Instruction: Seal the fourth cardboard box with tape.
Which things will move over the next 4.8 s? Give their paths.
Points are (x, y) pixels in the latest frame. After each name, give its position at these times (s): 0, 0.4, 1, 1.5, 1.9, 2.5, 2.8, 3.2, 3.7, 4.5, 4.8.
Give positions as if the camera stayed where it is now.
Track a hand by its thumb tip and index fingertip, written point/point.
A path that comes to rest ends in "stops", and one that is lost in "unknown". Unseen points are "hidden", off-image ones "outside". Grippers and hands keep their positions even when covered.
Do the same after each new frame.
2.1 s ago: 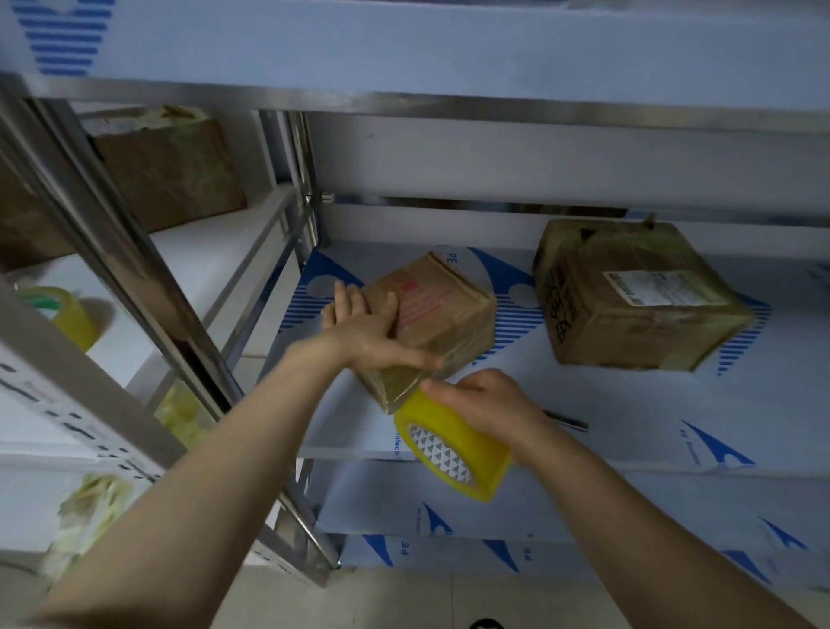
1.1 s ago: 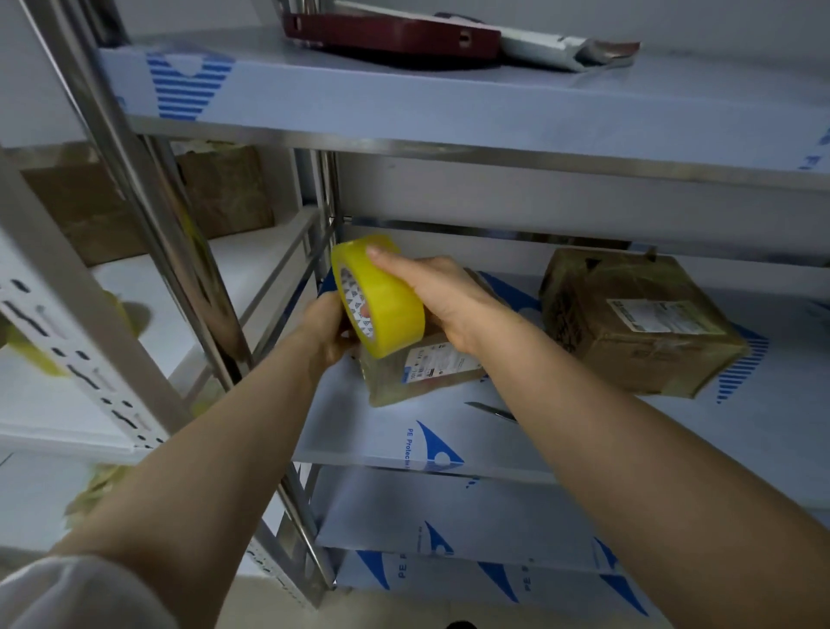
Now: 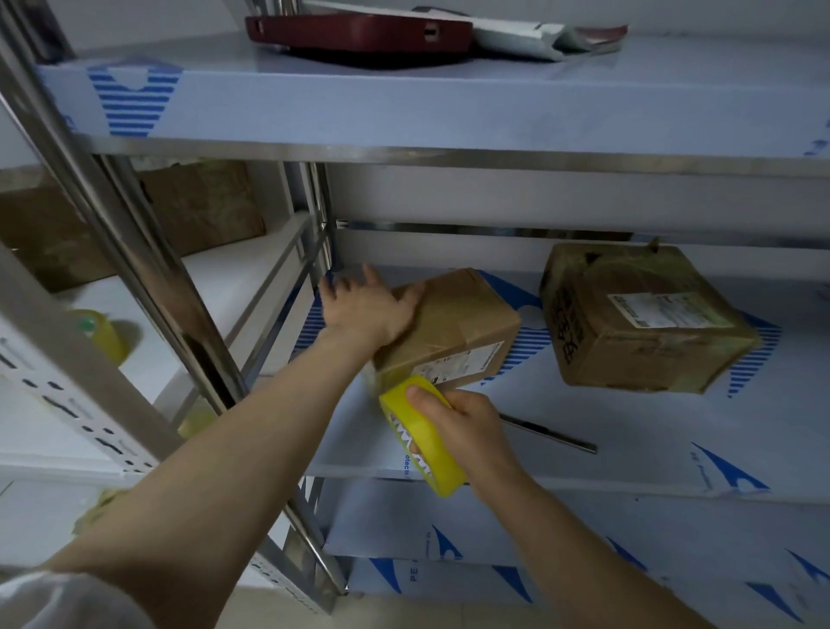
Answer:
small cardboard box with red print: (441, 331) (426, 331) (441, 323) (432, 331) (429, 330) (420, 383) (424, 377) (419, 356) (428, 369) stops
yellow tape roll: (423, 434) (425, 425) (431, 428) (430, 426) (440, 420) (365, 333) (373, 341) (399, 401) (450, 502) (441, 496) (440, 492)
left hand: (403, 278)/(356, 264) (379, 263)/(361, 282) (463, 333)/(402, 277) (398, 279)/(372, 313) (426, 347)/(393, 296) (343, 336)/(359, 345) (348, 337)/(358, 354) (345, 322)/(352, 356) (347, 318)/(351, 356) (353, 290)/(342, 307) (457, 366)/(403, 320)
right hand: (408, 385)/(411, 418) (417, 382)/(416, 406) (414, 373)/(413, 394) (418, 379)/(420, 386) (421, 377)/(423, 386) (343, 264)/(356, 294) (363, 297)/(361, 328) (380, 347)/(390, 370) (431, 452)/(438, 498) (422, 441)/(436, 498) (416, 434)/(423, 470)

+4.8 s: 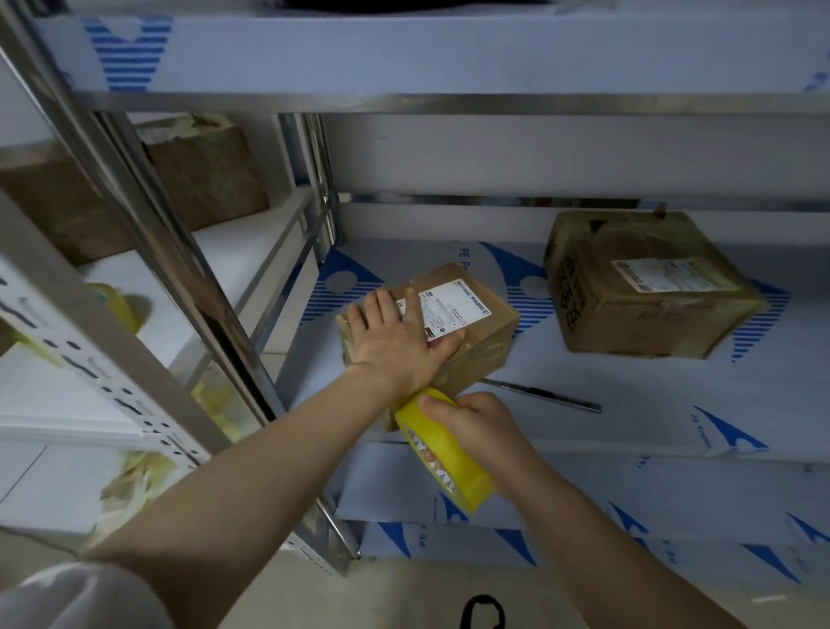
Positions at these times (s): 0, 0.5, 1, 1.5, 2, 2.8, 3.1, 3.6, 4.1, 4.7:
small cardboard box with red print: (434, 335) (429, 341) (433, 342) (394, 346) (415, 337) (438, 310) (451, 323) (452, 321) (460, 313) (446, 315)
yellow tape roll: (442, 449) (444, 449) (444, 448) (404, 299) (371, 279) (428, 345) (454, 420) (444, 415) (435, 406) (439, 406)
left hand: (459, 332)/(406, 290) (358, 271)/(353, 277) (451, 376)/(392, 284) (358, 265)/(354, 283) (347, 279)/(365, 280) (364, 271)/(365, 308) (372, 270)/(370, 314) (431, 259)/(392, 287) (469, 289)/(411, 256) (402, 243)/(384, 286)
right hand: (418, 395)/(425, 428) (417, 397)/(423, 425) (413, 397)/(415, 412) (366, 223)/(391, 260) (383, 194)/(389, 240) (399, 277)/(403, 321) (437, 381)/(439, 404) (424, 386)/(426, 414) (426, 364)/(420, 386) (427, 366)/(426, 387)

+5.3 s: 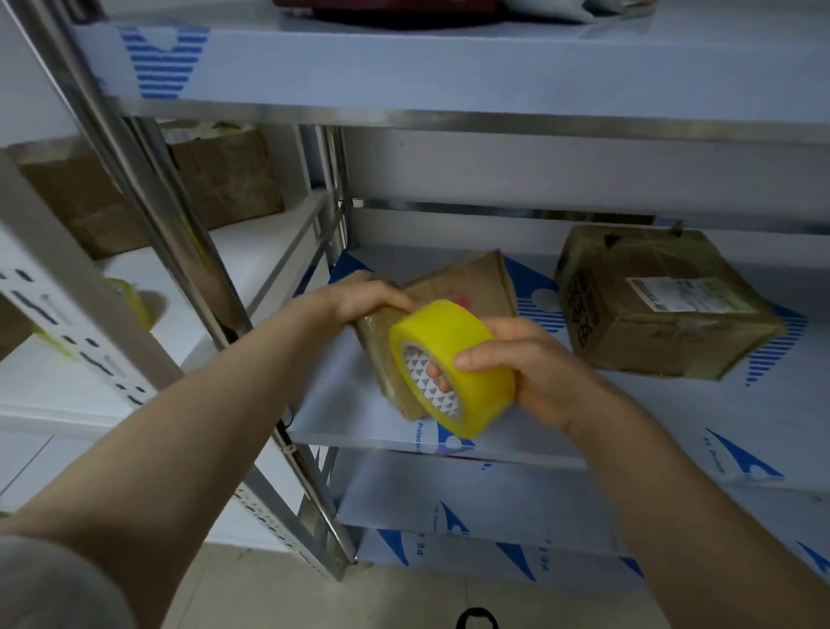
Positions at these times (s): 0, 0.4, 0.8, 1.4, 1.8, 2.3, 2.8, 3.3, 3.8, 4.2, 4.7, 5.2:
small cardboard box with red print: (434, 318) (409, 344) (421, 345) (432, 335) (432, 338) (442, 335) (448, 339) stops
yellow tape roll: (451, 368) (376, 296) (379, 310) (430, 456) (424, 451) (412, 445) (393, 437) (393, 423) (396, 423) (410, 458) (409, 461) (409, 450)
slim metal utility knife: (556, 410) (556, 410) (556, 410) (556, 410) (556, 410) (556, 410) (556, 410) (560, 395) (394, 338) (398, 340) (437, 353) (453, 408)
left hand: (430, 312)/(413, 303) (342, 307)/(349, 313) (344, 312)/(351, 322) (396, 283)/(354, 290) (399, 273)/(363, 292) (454, 335)/(413, 314) (420, 375)/(432, 395) (407, 360)/(410, 379) (403, 359)/(414, 372) (408, 395)/(421, 417) (403, 392)/(423, 417) (402, 385)/(423, 406)
right hand: (451, 366)/(427, 349) (362, 235)/(370, 264) (373, 259)/(377, 291) (412, 399)/(451, 446) (414, 395)/(427, 435) (399, 401)/(398, 419) (395, 379)/(384, 410) (583, 414)/(579, 407) (409, 361)/(395, 337) (400, 350)/(396, 315) (424, 325)/(423, 336) (468, 372)/(469, 380)

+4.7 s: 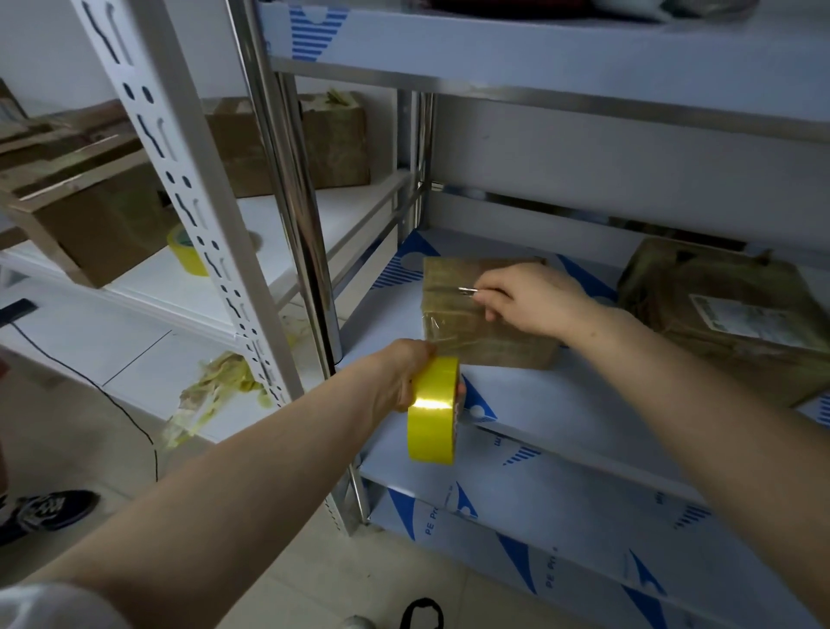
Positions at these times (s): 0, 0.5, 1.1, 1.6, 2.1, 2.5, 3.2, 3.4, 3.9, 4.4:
yellow tape roll: (433, 409) (436, 400) (438, 404) (417, 452) (415, 423) (408, 418) (447, 403) (484, 402) (536, 398) (574, 408)
slim metal utility knife: (472, 291) (478, 353) (530, 388) stops
left hand: (441, 350)/(454, 373) (441, 344)/(456, 365) (454, 345)/(457, 367) (443, 384)/(435, 392) (436, 357)/(429, 367) (428, 352)/(422, 359) (468, 360)/(470, 348) (508, 358)/(504, 336) (554, 330)/(568, 350) (588, 365)/(596, 343)
right hand: (471, 291)/(469, 303) (504, 347)/(504, 355) (487, 296)/(483, 306) (424, 325)/(421, 283) (430, 342)/(427, 282) (450, 343)/(430, 282) (475, 343)/(477, 349) (513, 337)/(512, 336) (578, 345)/(577, 322) (614, 350)/(611, 348)

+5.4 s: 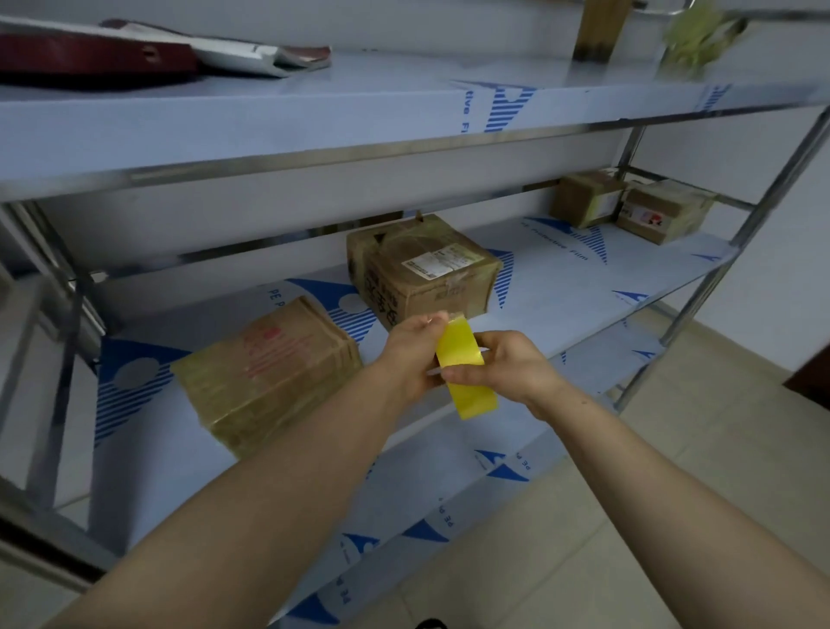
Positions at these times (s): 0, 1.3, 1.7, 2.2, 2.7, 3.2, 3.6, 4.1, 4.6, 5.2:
small cardboard box with red print: (266, 374) (278, 376) (375, 272) (601, 297) (709, 293) (699, 263) (688, 243) (600, 245) (610, 259) (649, 270)
yellow tape roll: (466, 367) (460, 349) stops
left hand: (448, 316)/(451, 322) (222, 379)/(232, 388) (308, 285)/(322, 290) (551, 301)/(544, 275) (733, 270)/(747, 272) (743, 212)/(697, 199) (708, 201)/(709, 212) (656, 207)/(649, 218) (704, 227)/(693, 226) (755, 243)/(735, 237)
right hand: (437, 372)/(449, 355) (323, 338)/(334, 345) (446, 290)/(443, 286) (741, 298)/(677, 308) outside/(799, 307) (812, 256)/(789, 260) (793, 211)/(780, 216) (731, 187)/(699, 204) (749, 216)/(743, 217) (793, 226)/(777, 233)

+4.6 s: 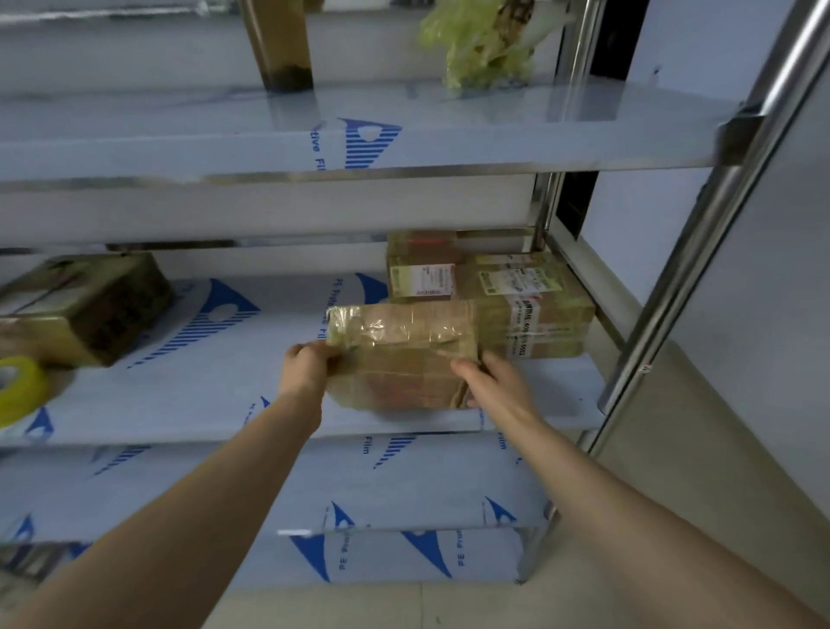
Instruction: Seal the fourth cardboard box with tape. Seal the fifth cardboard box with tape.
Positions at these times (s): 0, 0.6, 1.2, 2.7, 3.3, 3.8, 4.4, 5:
small cardboard box with red print: (399, 355) (479, 389) (364, 366) (420, 325) (420, 325) hidden hidden hidden
larger cardboard box with black print: (80, 306) (80, 306) (80, 306) (80, 306) (80, 306) (80, 306) (18, 308) outside
left hand: (331, 352)/(334, 346) (410, 411)/(402, 388) (343, 364)/(324, 375) (234, 405)/(213, 363) outside outside outside outside
right hand: (452, 360)/(451, 359) (526, 410)/(526, 413) (442, 365)/(437, 364) (264, 396)/(272, 383) (53, 373)/(71, 364) (35, 296)/(75, 289) outside/(19, 296) outside

